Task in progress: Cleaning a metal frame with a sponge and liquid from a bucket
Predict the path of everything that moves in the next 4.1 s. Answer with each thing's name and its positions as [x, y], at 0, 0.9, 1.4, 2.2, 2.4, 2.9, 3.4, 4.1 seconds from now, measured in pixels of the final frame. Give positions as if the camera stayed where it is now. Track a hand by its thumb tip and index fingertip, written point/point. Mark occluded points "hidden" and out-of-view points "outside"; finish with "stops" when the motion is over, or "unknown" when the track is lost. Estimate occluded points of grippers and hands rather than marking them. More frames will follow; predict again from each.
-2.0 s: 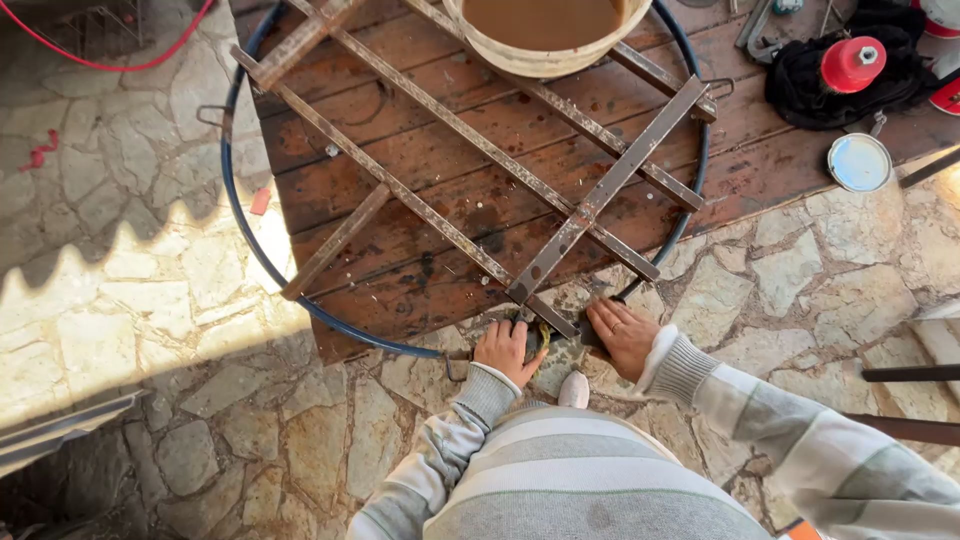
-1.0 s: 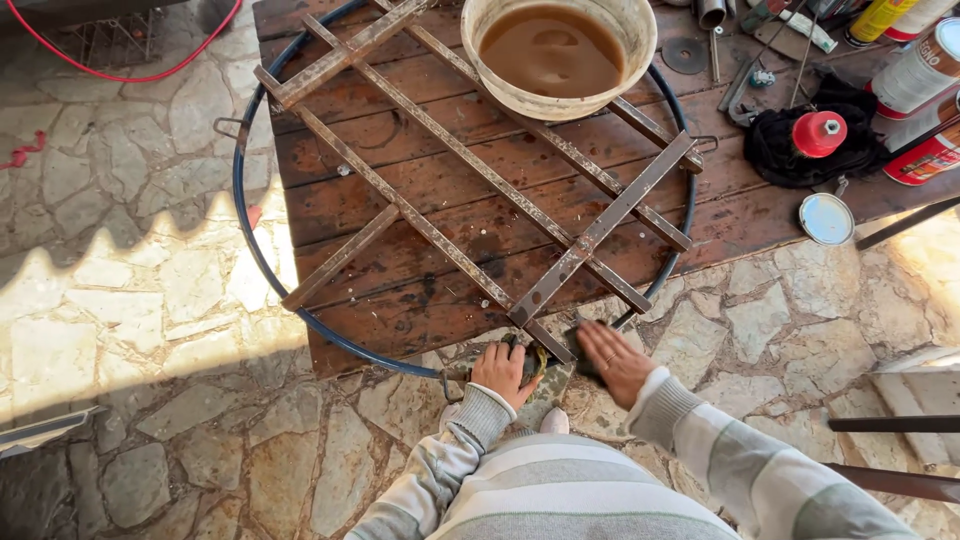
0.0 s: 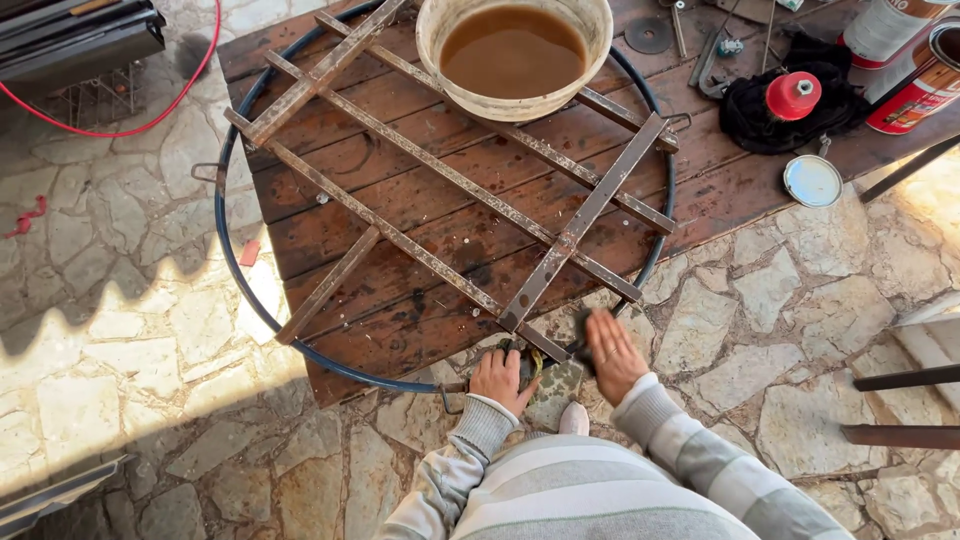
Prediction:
dark green and yellow rag: [523, 364] [521, 376] [540, 339] [521, 362] stops
left hand: [541, 381]/[514, 358] [525, 397]/[521, 363] [536, 324]/[546, 291] [526, 367]/[513, 346] stops
right hand: [599, 357]/[588, 321] [606, 353]/[590, 320] [589, 364]/[577, 328] [584, 378]/[569, 341] [578, 368]/[565, 340] [586, 368]/[566, 337] [587, 371]/[573, 337] [596, 314]/[590, 323]

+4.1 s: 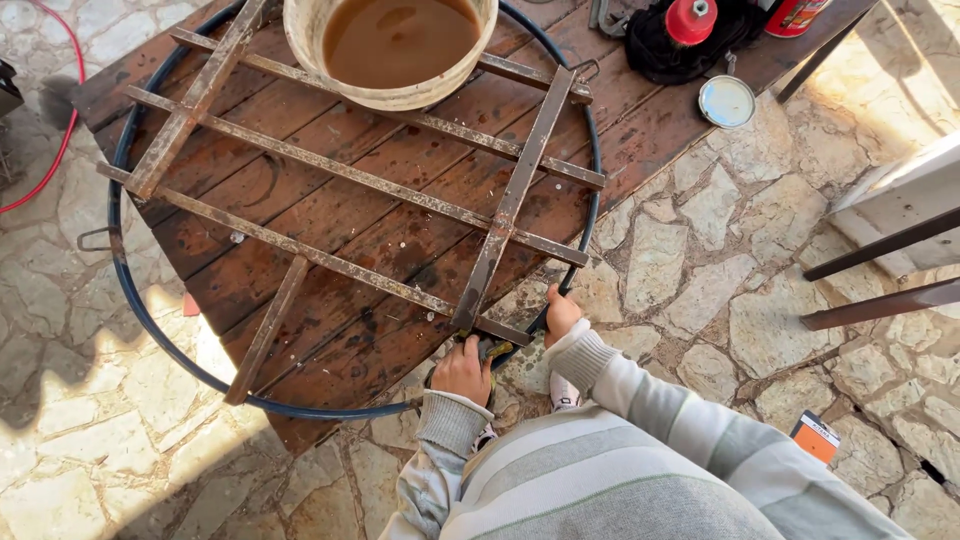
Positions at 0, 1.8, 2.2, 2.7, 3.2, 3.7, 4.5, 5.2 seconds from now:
dark sanding sponge: [549, 312] [561, 275] [611, 285] [573, 286] [570, 266] [573, 285] hidden hidden
right hand: [554, 286]/[551, 295] [555, 268]/[569, 274] [625, 253]/[620, 265] [569, 262]/[571, 271] [554, 295]/[566, 261] [561, 262]/[581, 262] [546, 267]/[564, 268] [549, 274]/[566, 281]

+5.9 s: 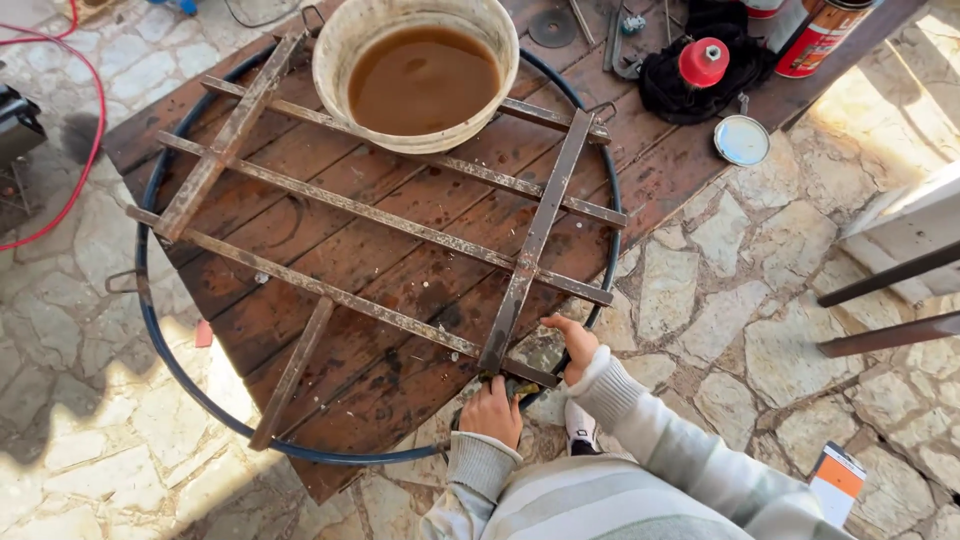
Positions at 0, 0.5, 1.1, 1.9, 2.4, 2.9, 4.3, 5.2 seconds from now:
dark sanding sponge: [567, 351] [574, 340] [583, 326] [582, 325] [567, 345] [568, 346] [585, 326] [586, 329]
right hand: [539, 318]/[555, 319] [542, 310]/[582, 319] [555, 300]/[578, 303] [567, 290]/[576, 305] [567, 302]/[578, 329] [560, 300]/[569, 328] [556, 298]/[584, 301] [585, 305]/[583, 308]

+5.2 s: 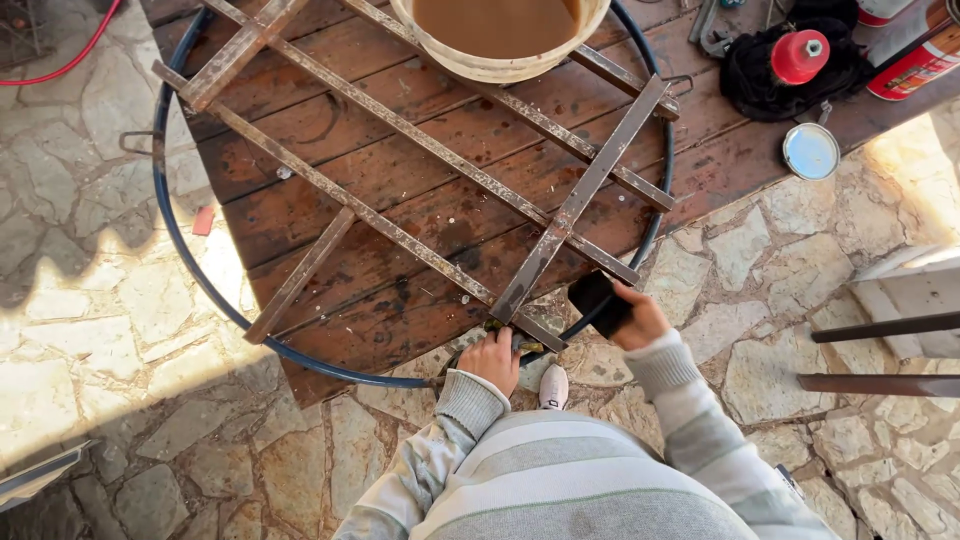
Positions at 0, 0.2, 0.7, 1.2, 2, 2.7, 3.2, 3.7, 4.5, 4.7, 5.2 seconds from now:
dark sanding sponge: [600, 303] [645, 338] [595, 308] [589, 314] [578, 326] [590, 309] [577, 319] [569, 302] [589, 313] [569, 328] [589, 297]
right hand: [606, 279]/[602, 282] [663, 310]/[645, 311] [575, 335]/[589, 293] [578, 348]/[585, 304] [577, 363]/[574, 315] [589, 350]/[581, 305] [582, 358]/[574, 312] [571, 348]/[569, 298] [584, 357]/[579, 308] [570, 361]/[564, 311] [585, 342]/[581, 296]

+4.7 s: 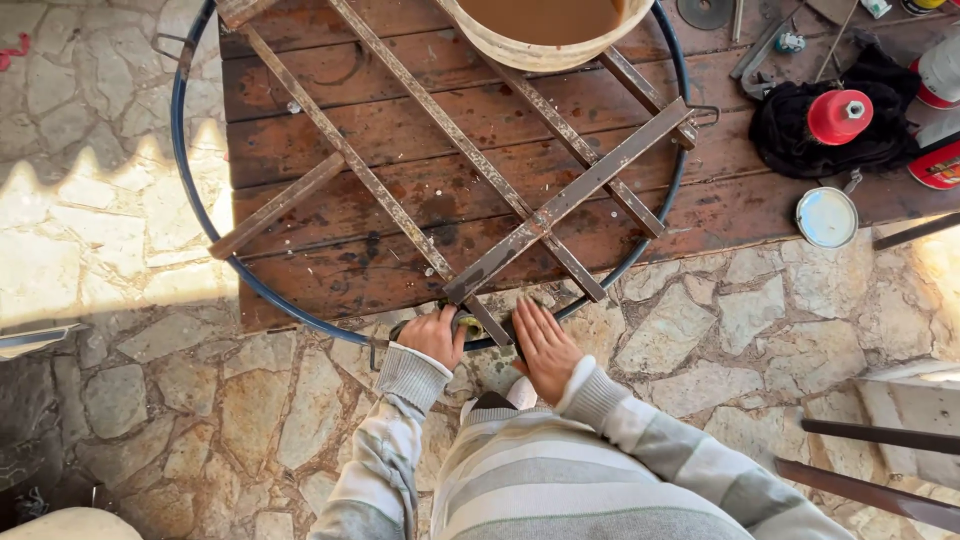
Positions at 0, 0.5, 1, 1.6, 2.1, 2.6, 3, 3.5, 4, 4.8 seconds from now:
dark sanding sponge: [522, 327] [550, 303] [527, 325] [534, 308] [538, 318] [530, 316] [528, 333] [536, 305] [533, 329] [542, 303]
dark green and yellow rag: [463, 322] [467, 320] [468, 318] [466, 317] [450, 310] stops
left hand: [466, 329]/[453, 309] [467, 324]/[454, 306] [472, 324]/[458, 305] [471, 320]/[455, 302] [445, 306]/[436, 302] stops
right hand: [514, 360]/[520, 309] [534, 346]/[543, 299] [518, 359]/[525, 312] [522, 347]/[531, 297] [521, 358]/[527, 310] [519, 351]/[526, 302] [524, 375]/[523, 324] [527, 346]/[528, 299] [526, 367]/[525, 320] [551, 344]/[533, 298]

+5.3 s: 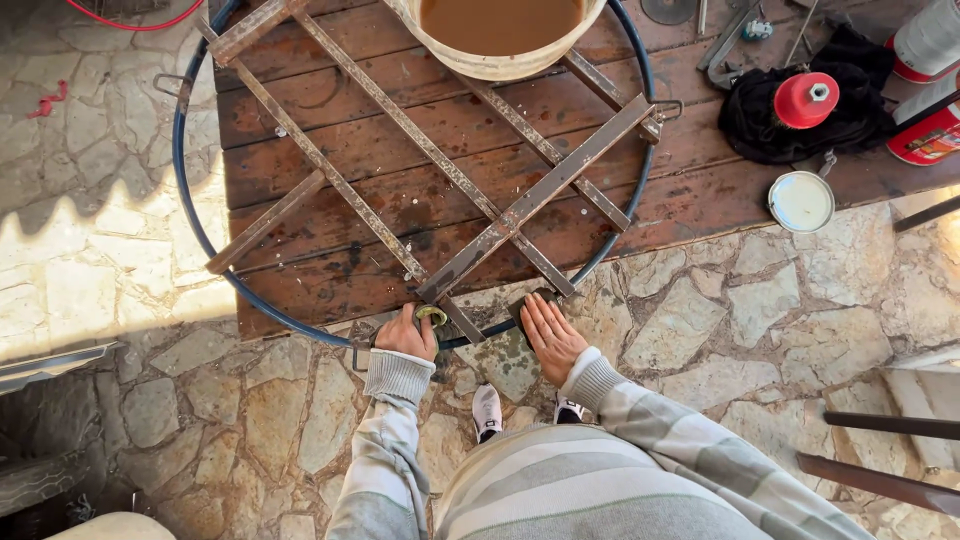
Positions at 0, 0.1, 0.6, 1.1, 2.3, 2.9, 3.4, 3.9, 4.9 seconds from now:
dark sanding sponge: [531, 314] [516, 290] [531, 307] [525, 308] [515, 295] [521, 293] [529, 307] [532, 306] [524, 302]

